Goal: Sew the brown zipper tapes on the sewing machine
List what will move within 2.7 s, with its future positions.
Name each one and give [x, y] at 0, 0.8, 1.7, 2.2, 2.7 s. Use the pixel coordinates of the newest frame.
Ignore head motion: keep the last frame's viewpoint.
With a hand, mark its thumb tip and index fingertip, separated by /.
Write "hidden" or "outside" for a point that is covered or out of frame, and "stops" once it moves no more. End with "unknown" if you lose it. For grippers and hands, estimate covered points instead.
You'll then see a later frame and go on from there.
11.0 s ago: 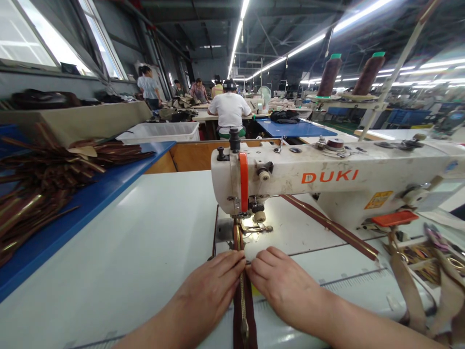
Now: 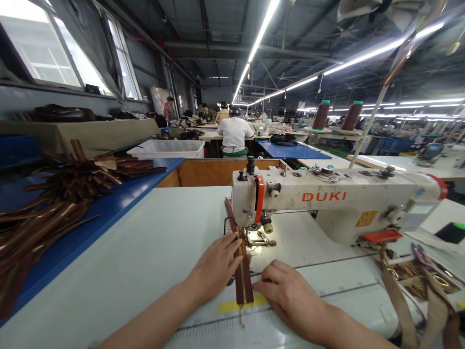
brown zipper tape: [242, 262] [238, 257] [238, 251] [241, 264] [241, 263]
right hand: [262, 290]/[252, 294] [252, 264]/[247, 268] [251, 261]/[247, 262] [251, 260]/[244, 259] [247, 262]/[245, 263]

